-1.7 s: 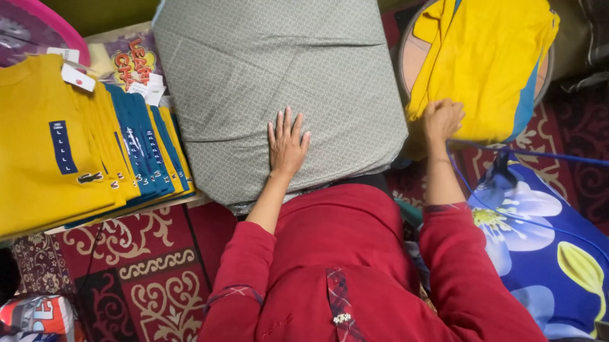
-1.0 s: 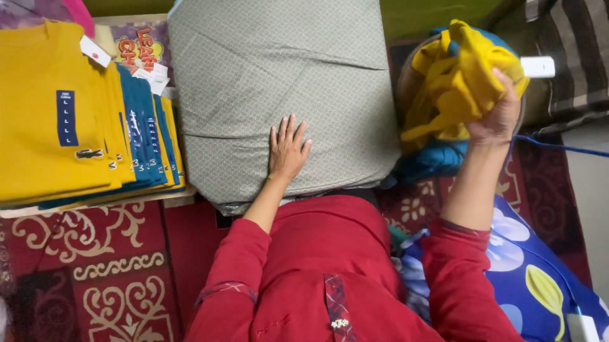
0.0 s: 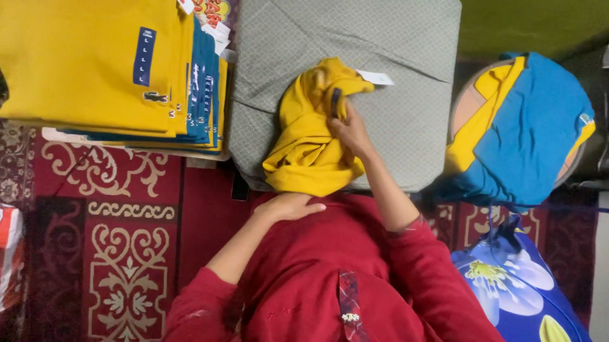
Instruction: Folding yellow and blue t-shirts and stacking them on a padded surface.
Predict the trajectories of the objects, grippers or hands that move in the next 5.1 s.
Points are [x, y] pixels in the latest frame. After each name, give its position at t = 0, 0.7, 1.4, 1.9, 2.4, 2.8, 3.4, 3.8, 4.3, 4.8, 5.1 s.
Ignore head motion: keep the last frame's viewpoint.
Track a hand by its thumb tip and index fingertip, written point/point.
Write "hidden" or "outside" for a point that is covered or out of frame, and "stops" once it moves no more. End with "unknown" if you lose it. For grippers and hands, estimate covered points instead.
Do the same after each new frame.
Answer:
yellow t-shirt: [314, 128] [372, 88] [382, 76] [382, 82] [369, 105] [366, 108] stops
left hand: [325, 203]/[317, 198] [248, 40]/[259, 32] [320, 86]/[337, 65] [318, 140]/[321, 130] [342, 172]/[336, 162] [308, 118]/[291, 97] [248, 113]/[239, 117] [307, 125]/[297, 109] [283, 108]/[264, 88] [343, 119]/[337, 94] [279, 51]/[265, 32]
right hand: [330, 124]/[332, 106] [464, 91]/[462, 85] [472, 122]/[483, 110] [413, 146]/[429, 135] [438, 151]/[446, 141] [393, 130]/[405, 111] [398, 127]/[412, 110] [385, 126]/[396, 109] [417, 124]/[435, 108] [388, 104]/[399, 84] [439, 61]/[456, 41]

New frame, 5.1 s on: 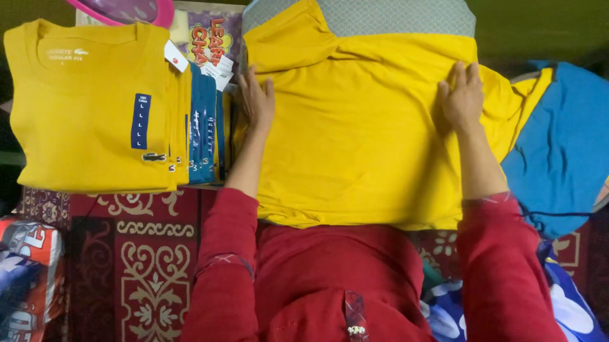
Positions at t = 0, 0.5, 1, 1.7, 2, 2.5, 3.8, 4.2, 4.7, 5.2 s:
yellow t-shirt: [362, 128] [365, 132] [365, 121] [371, 97] [371, 97] [371, 97] [369, 105] stops
left hand: [270, 82]/[255, 64] [260, 26]/[251, 26] [253, 3]/[244, 3] [371, 124]/[378, 96] [253, 39]/[229, 38] [355, 29]/[342, 8] [247, 156]/[238, 158] [236, 161]/[227, 161] [376, 166]/[374, 140] [276, 130]/[258, 114]
right hand: [441, 84]/[459, 63] [466, 65]/[472, 52] [471, 40]/[470, 52] [396, 78]/[404, 59] [404, 83]/[413, 63] [402, 89]/[412, 71] [315, 150]/[311, 127] [346, 152]/[350, 128] [405, 144]/[417, 124] [335, 109]/[342, 88]

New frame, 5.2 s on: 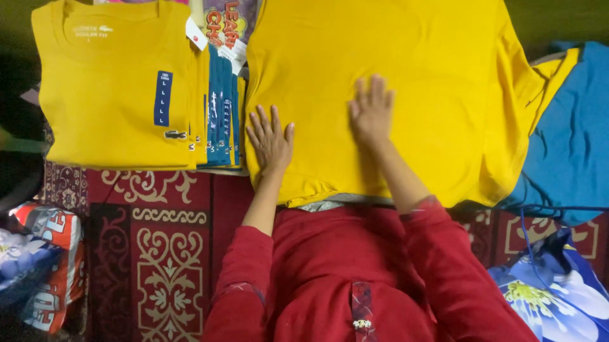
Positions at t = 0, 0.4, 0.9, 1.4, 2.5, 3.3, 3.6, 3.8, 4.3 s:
yellow t-shirt: [383, 95] [383, 95] [383, 95] [383, 95] [385, 99] [391, 72] [400, 90] [398, 105] [402, 114]
left hand: [291, 123]/[273, 107] [292, 127]/[275, 108] [291, 122]/[277, 104] [306, 130]/[293, 111] [277, 190]/[272, 183] [250, 72]/[246, 85] [260, 96]/[252, 109] [264, 128]/[253, 140] [258, 131]/[247, 145]
right hand: [353, 103]/[360, 81] [399, 72]/[410, 50] [344, 161]/[346, 137] [404, 157]/[417, 133] [506, 203]/[507, 194] [551, 124]/[548, 124] [575, 140]/[579, 153] [558, 167]/[564, 171] [570, 171]/[564, 182]

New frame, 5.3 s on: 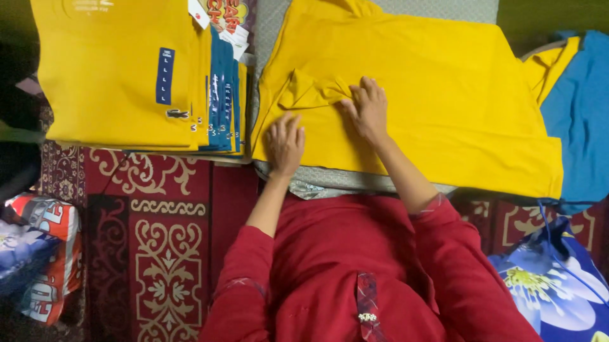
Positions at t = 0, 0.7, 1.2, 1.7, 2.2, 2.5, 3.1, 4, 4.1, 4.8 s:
left hand: [303, 125]/[301, 113] [289, 114]/[271, 117] [290, 97]/[287, 70] [316, 108]/[301, 86] [300, 108]/[282, 88] [289, 69]/[273, 55] [404, 88]/[401, 62] [410, 31]/[408, 10] [410, 31]/[408, 9] [391, 17]/outside
right hand: [341, 102]/[351, 87] [351, 145]/[358, 137] [360, 135]/[357, 122] [340, 133]/[346, 107] [397, 140]/[409, 116] [431, 129]/[448, 109] [448, 77]/[465, 56] [522, 83]/[513, 84] [512, 95]/[498, 94] [589, 46]/[599, 39]

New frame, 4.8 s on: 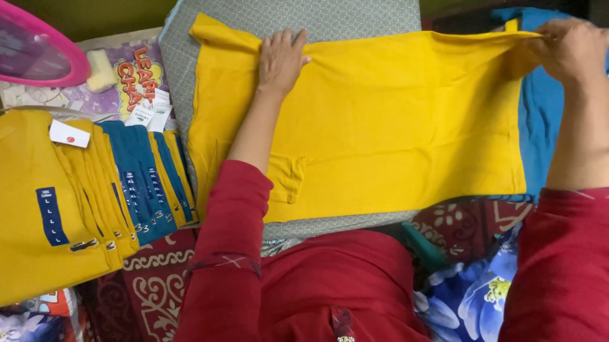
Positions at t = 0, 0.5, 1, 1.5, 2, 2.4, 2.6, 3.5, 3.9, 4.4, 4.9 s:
yellow t-shirt: [357, 128] [363, 156] [361, 159] [362, 160] [369, 157] [373, 157] [373, 160] [368, 155] stops
left hand: [307, 56]/[302, 26] [306, 133]/[315, 130] [312, 175]/[313, 161] [190, 125]/[200, 128] [212, 118]/[209, 120] [220, 126]/[246, 136] [203, 127]/[221, 131] [251, 138]/[236, 122] [227, 117]/[206, 112] [308, 149]/[294, 126] [255, 130]/[234, 113]
right hand: [537, 39]/[547, 30] [561, 117]/[561, 117] [382, 130]/[379, 120] [263, 184]/[256, 177] [330, 154]/[337, 126] [292, 193]/[282, 171] [307, 138]/[309, 146] [315, 150]/[318, 123] [376, 129]/[396, 104] [376, 127]/[396, 103] [345, 135]/[354, 109]

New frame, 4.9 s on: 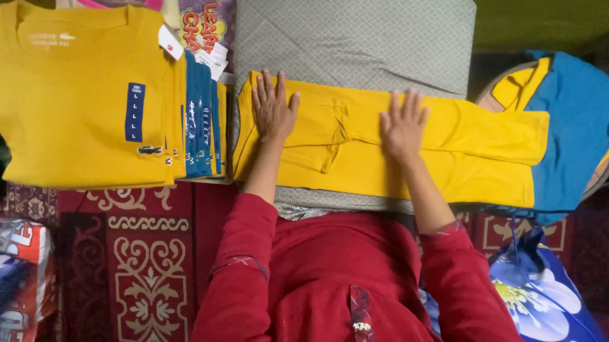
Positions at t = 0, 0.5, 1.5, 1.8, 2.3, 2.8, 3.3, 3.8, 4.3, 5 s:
yellow t-shirt: [388, 144] [388, 144] [388, 144] [388, 144] [388, 144] [383, 142] [362, 139] [362, 139] [365, 135] [365, 135]
left hand: [298, 93]/[280, 73] [296, 91]/[278, 73] [429, 136]/[428, 108] [449, 126]/[441, 98] [436, 125]/[433, 97] [467, 163]/[467, 143] [471, 178]/[475, 155] [454, 221]/[459, 201] [469, 120]/[466, 107] [470, 117]/[475, 97]
right hand: [381, 112]/[393, 91] [425, 119]/[440, 98] [479, 127]/[486, 109] [507, 134]/[528, 121] [525, 137]/[550, 134] [516, 147]/[520, 147] [520, 131]/[510, 127] [479, 131]/[482, 132] [437, 138]/[456, 116] [446, 134]/[462, 115]

